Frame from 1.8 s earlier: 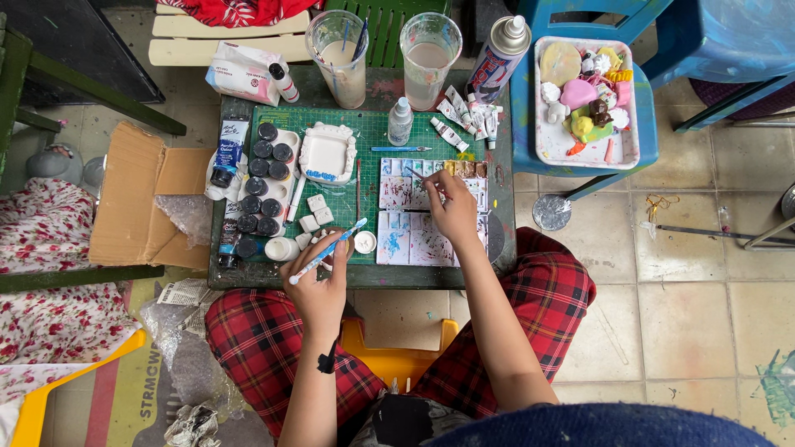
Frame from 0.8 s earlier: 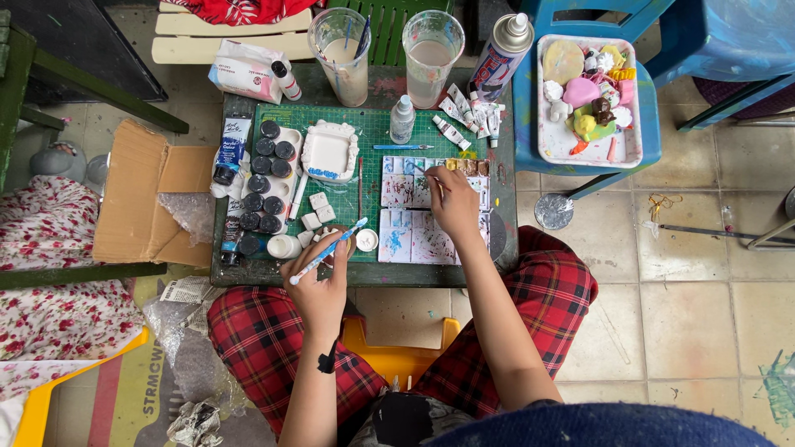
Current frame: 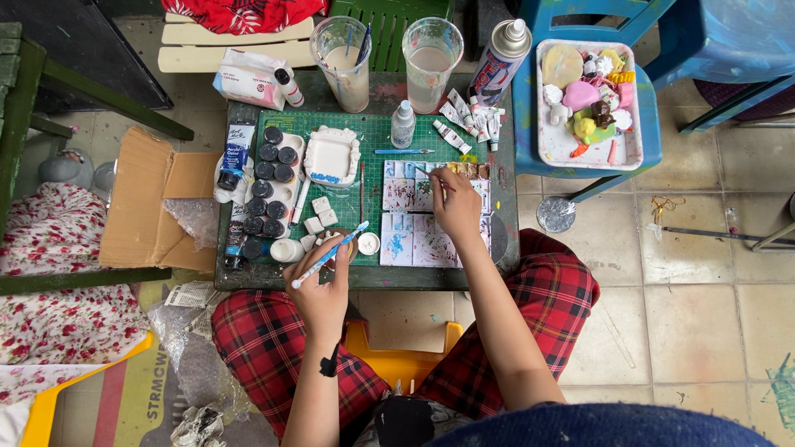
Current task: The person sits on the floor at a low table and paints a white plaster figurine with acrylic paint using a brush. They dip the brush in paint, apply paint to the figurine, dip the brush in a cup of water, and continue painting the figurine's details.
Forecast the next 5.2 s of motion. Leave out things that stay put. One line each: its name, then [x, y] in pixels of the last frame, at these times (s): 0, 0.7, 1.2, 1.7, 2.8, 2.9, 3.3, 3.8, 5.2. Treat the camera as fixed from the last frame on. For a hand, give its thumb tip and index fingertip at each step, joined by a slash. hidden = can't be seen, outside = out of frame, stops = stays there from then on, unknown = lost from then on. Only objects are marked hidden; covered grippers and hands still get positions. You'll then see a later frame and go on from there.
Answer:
red-handled paintbrush: [441, 181] [435, 159] [416, 154] [433, 160] [432, 160] [429, 163] [432, 163] [436, 163] [460, 184]
blue and white brush pen: [330, 255] [328, 258] [319, 260] [318, 262] [314, 265] [314, 265] [314, 264] [316, 261] [375, 208]
left hand: [344, 247]/[340, 239] [343, 252]/[340, 241] [333, 253]/[330, 243] [332, 255]/[328, 246] [328, 258]/[324, 249] [328, 258]/[325, 249] [329, 257]/[325, 248] [328, 255]/[326, 246] [385, 202]/[384, 191]
right hand: [432, 177]/[430, 178] [421, 156]/[425, 158] [409, 144]/[417, 145] [430, 156]/[431, 162] [426, 157]/[428, 162] [422, 160]/[424, 161] [423, 162]/[423, 166] [430, 160]/[428, 167] [451, 175]/[452, 176]

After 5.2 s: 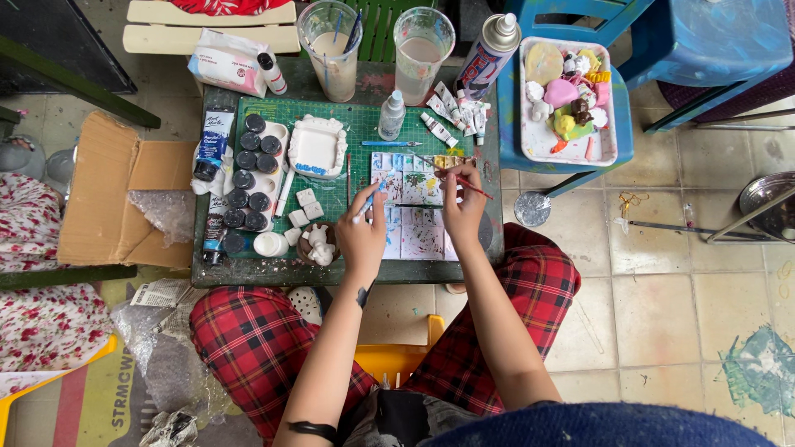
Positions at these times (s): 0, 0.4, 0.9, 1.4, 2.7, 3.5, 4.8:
red-handled paintbrush: [453, 176] [432, 191] [429, 194] [430, 193] [431, 169] stops
blue and white brush pen: [369, 200] [376, 178] [369, 179] [367, 181] [385, 180] [380, 187] [380, 187]
left hand: [379, 194]/[378, 182] [389, 166]/[389, 162] [385, 165]/[384, 162] [384, 167]/[383, 165] [386, 204]/[399, 177] [386, 200]/[393, 175] [303, 263]/[298, 246]
right hand: [445, 167]/[446, 167] [428, 187]/[427, 182] [426, 194]/[427, 188] [425, 192]/[426, 186] [421, 163]/[423, 160] stops

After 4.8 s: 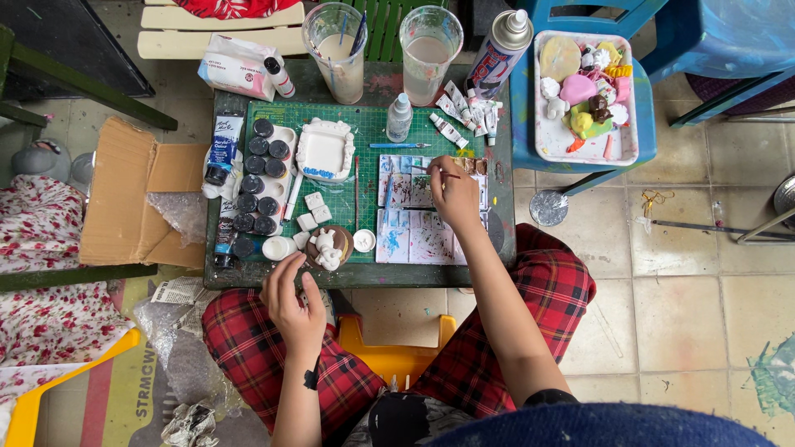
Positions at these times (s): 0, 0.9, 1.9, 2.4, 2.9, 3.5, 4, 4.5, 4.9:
red-handled paintbrush: [441, 173] [450, 174] [470, 31] [487, 195] [444, 186] [432, 179] [430, 174] [426, 174] [424, 180]
left hand: [306, 272]/[302, 255] [277, 282]/[265, 267] [258, 296]/[240, 276] [287, 283]/[276, 270] [296, 283]/[288, 269] [310, 277]/[288, 257] [321, 276]/[292, 253] [331, 271]/[294, 246] [341, 262]/[303, 242]
right hand: [431, 167]/[430, 168] [449, 172]/[447, 169] [462, 16]/[469, 18] [485, 176]/[484, 180] [440, 175]/[441, 176] [424, 173]/[425, 175] [421, 168]/[422, 167] stops

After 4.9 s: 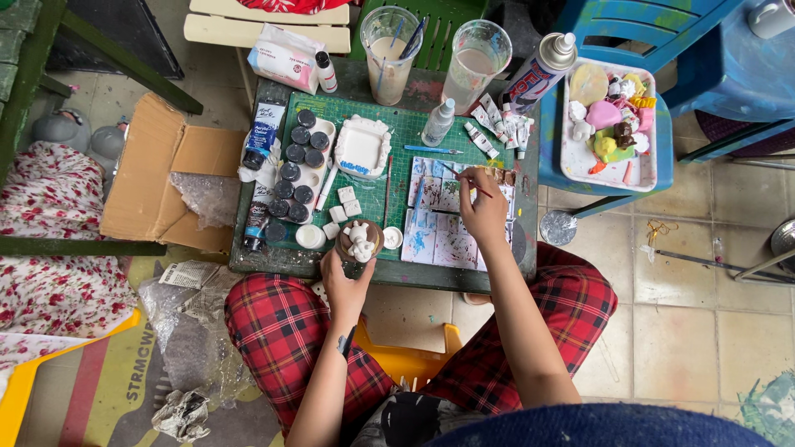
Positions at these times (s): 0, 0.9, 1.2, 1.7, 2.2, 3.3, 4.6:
red-handled paintbrush: [467, 181] [470, 185] [468, 184] [508, 195] [510, 262] [517, 284] [562, 365]
white plaster figurine with brown and yellow cookie: [360, 241] [361, 240] [360, 241] [364, 242] [364, 242] [348, 241] [421, 333]
left hand: [375, 253]/[341, 230] [374, 257]/[338, 230] [371, 258]/[329, 228] [359, 276]/[331, 238] [368, 278]/[374, 215] [383, 270]/[354, 221] [454, 404]/[422, 302]
right hand: [462, 174]/[461, 171] [463, 176]/[465, 175] [461, 178]/[463, 177] [510, 189]/[503, 183] [511, 248]/[502, 250] [517, 274]/[504, 272] [524, 352]/[520, 344]

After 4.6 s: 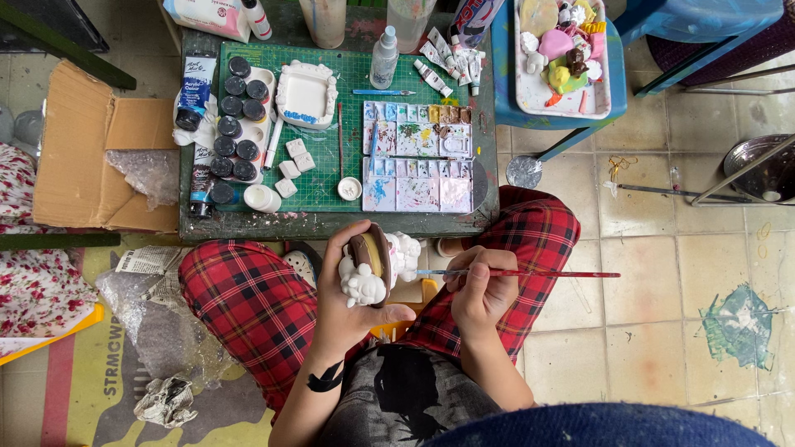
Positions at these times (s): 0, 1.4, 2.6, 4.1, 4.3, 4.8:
red-handled paintbrush: [517, 273] [502, 291] [502, 292] [499, 295] stops
left hand: [409, 320]/[370, 228] [404, 308]/[367, 225] stops
right hand: [479, 266]/[476, 261] [470, 283]/[470, 271] [467, 279]/[466, 267] [462, 284]/[459, 274] stops

